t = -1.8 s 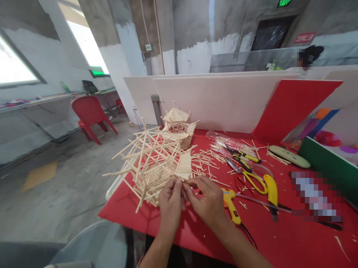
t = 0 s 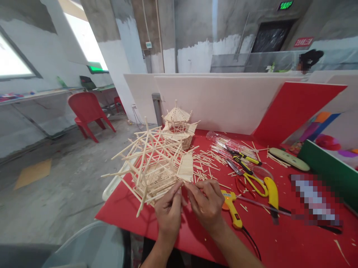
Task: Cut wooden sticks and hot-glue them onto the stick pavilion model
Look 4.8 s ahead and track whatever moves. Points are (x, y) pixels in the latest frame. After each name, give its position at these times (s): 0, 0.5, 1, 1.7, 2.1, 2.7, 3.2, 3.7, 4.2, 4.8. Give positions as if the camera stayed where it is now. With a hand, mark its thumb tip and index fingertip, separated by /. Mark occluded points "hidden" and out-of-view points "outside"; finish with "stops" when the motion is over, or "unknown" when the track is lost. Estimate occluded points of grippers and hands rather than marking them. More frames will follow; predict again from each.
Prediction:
left hand: (181, 191)/(182, 182) (181, 193)/(182, 182) (182, 184)/(174, 174) (182, 183)/(177, 175) (181, 182)/(178, 174) (181, 183)/(177, 175) (181, 182)/(177, 175) (180, 188)/(174, 177) (176, 188)/(174, 182) (177, 189)/(175, 187)
right hand: (190, 189)/(186, 183) (191, 188)/(187, 183) (194, 187)/(194, 179) (192, 187)/(190, 180) (190, 188)/(189, 179) (191, 187)/(191, 180) (191, 187)/(192, 179) (202, 190)/(200, 181) (195, 189)/(193, 183) (191, 189)/(187, 185)

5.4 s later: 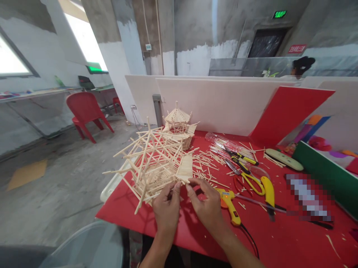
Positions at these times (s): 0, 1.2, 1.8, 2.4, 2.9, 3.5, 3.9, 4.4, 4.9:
red-handled scissors: (237, 173) (237, 173) (237, 173) (237, 173) (237, 173) (237, 173) (237, 172) (265, 178) (210, 221)
short wooden stick: hidden hidden hidden (202, 174) (203, 195) (206, 199) (199, 193) (198, 193) (192, 202)
left hand: (179, 185)/(179, 184) (202, 194)/(203, 205) (201, 193)/(202, 200) (200, 196)/(200, 202) (204, 194)/(204, 202) (209, 200)/(207, 203) (203, 195)/(200, 196) (200, 195)/(199, 197) (198, 205)/(199, 212)
right hand: (190, 187)/(187, 182) (208, 172)/(207, 173) (202, 175)/(204, 173) (205, 176)/(205, 176) (212, 197)/(207, 204) (238, 195)/(234, 193) (242, 183)/(241, 172) (257, 177)/(249, 173) (206, 229)/(205, 206)

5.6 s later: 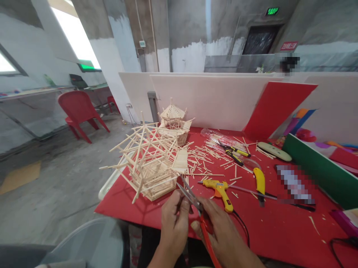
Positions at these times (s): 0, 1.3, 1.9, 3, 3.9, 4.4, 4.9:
red-handled scissors: (200, 211) (232, 171) (234, 163) (234, 163) (235, 166) (234, 164) (201, 201)
short wooden stick: (185, 192) (181, 194) (175, 181) (192, 185) (196, 184) (192, 180) (178, 188)
left hand: (187, 198)/(191, 205) (180, 196)/(184, 201) (176, 179)/(178, 186) (193, 186)/(189, 189) (194, 184)/(195, 186) (194, 182)/(192, 184) (183, 191)/(177, 194)
right hand: (195, 221)/(194, 200) (226, 175)/(230, 168) (202, 186)/(199, 184) (209, 185)/(204, 184) (237, 176)/(238, 171) (228, 172)/(231, 159) (200, 209)/(196, 187)

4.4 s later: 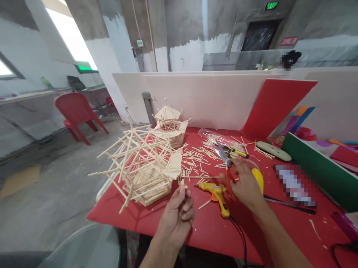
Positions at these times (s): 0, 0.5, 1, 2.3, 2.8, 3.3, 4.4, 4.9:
red-handled scissors: (229, 167) (192, 211) (186, 221) (187, 226) (189, 232) (228, 166) stops
short wooden stick: (184, 187) (169, 195) (164, 204) (163, 208) (162, 208) (163, 194) (165, 188) (165, 189)
left hand: (185, 190)/(184, 191) (174, 199)/(168, 202) (170, 208)/(163, 211) (169, 207)/(164, 217) (168, 206)/(163, 215) (164, 192)/(162, 198) (166, 186)/(164, 191) (166, 191)/(163, 187)
right hand: (223, 176)/(227, 162) (193, 218)/(189, 194) (190, 227)/(186, 203) (188, 231)/(187, 208) (195, 229)/(190, 210) (228, 170)/(230, 165) (207, 197)/(205, 192) (219, 196)/(222, 193)

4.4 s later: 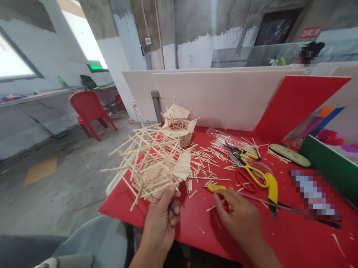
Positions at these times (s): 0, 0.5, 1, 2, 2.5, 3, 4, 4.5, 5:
yellow hot glue gun: (223, 193) (232, 190) (221, 177) (262, 162) (217, 164) (205, 163) (194, 164) stops
short wooden stick: (176, 187) (176, 188) (174, 185) (209, 186) (174, 186) (176, 183) stops
left hand: (178, 185)/(174, 190) (176, 190)/(173, 186) (173, 187)/(172, 185) (214, 184)/(209, 185) (176, 186)/(174, 192) (175, 182)/(175, 188) (178, 185)/(178, 188) stops
right hand: (217, 199)/(216, 194) (229, 199)/(232, 196) (223, 193)/(224, 184) (263, 184)/(254, 178) (213, 179)/(225, 166) (206, 175)/(214, 160) (207, 170)/(203, 158) (206, 168)/(199, 158) (207, 169)/(200, 158)

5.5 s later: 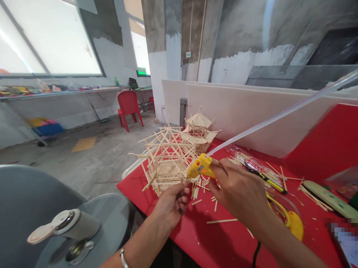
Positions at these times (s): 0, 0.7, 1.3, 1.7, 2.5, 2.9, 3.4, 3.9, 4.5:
yellow hot glue gun: (202, 167) (205, 165) (229, 171) (275, 215) (257, 209) (253, 206) (247, 200) stops
short wooden stick: (186, 180) (185, 184) (187, 191) (203, 206) (211, 204) (214, 199) (209, 189) (195, 192) (187, 184)
left hand: (186, 184)/(186, 185) (185, 187)/(183, 187) (186, 195)/(183, 190) (207, 208)/(201, 204) (215, 204)/(211, 209) (217, 202)/(215, 205) (216, 194)/(216, 196) (198, 191)/(194, 199) (187, 181)/(180, 189)
right hand: (217, 175)/(210, 164) (217, 174)/(217, 164) (232, 181)/(238, 169) (255, 222)/(272, 223) (264, 230)/(266, 226) (234, 190)/(231, 190) (219, 172)/(222, 178) (200, 197)/(195, 198) (193, 190)/(190, 187)

